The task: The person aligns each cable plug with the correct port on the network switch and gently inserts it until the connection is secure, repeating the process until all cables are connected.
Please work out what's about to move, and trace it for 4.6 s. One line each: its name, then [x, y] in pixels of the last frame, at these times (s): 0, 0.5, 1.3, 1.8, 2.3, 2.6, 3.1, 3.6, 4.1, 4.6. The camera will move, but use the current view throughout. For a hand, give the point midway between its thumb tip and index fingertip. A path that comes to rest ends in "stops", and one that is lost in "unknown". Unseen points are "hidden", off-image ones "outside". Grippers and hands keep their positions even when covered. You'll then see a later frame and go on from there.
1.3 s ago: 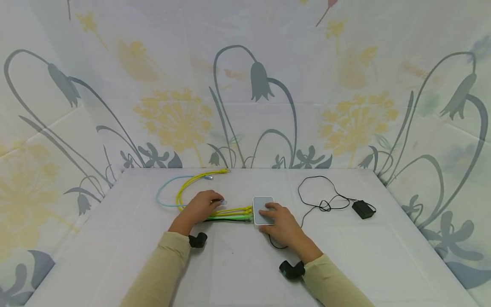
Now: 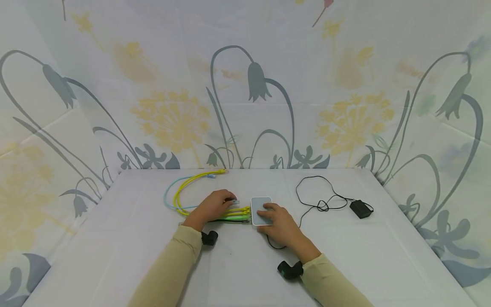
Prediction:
light blue ethernet cable: [165, 196] [169, 196] [173, 195] stops
left hand: [238, 201] [242, 201] [247, 202] [248, 202] [249, 202] [250, 203] [250, 202] [245, 204] stops

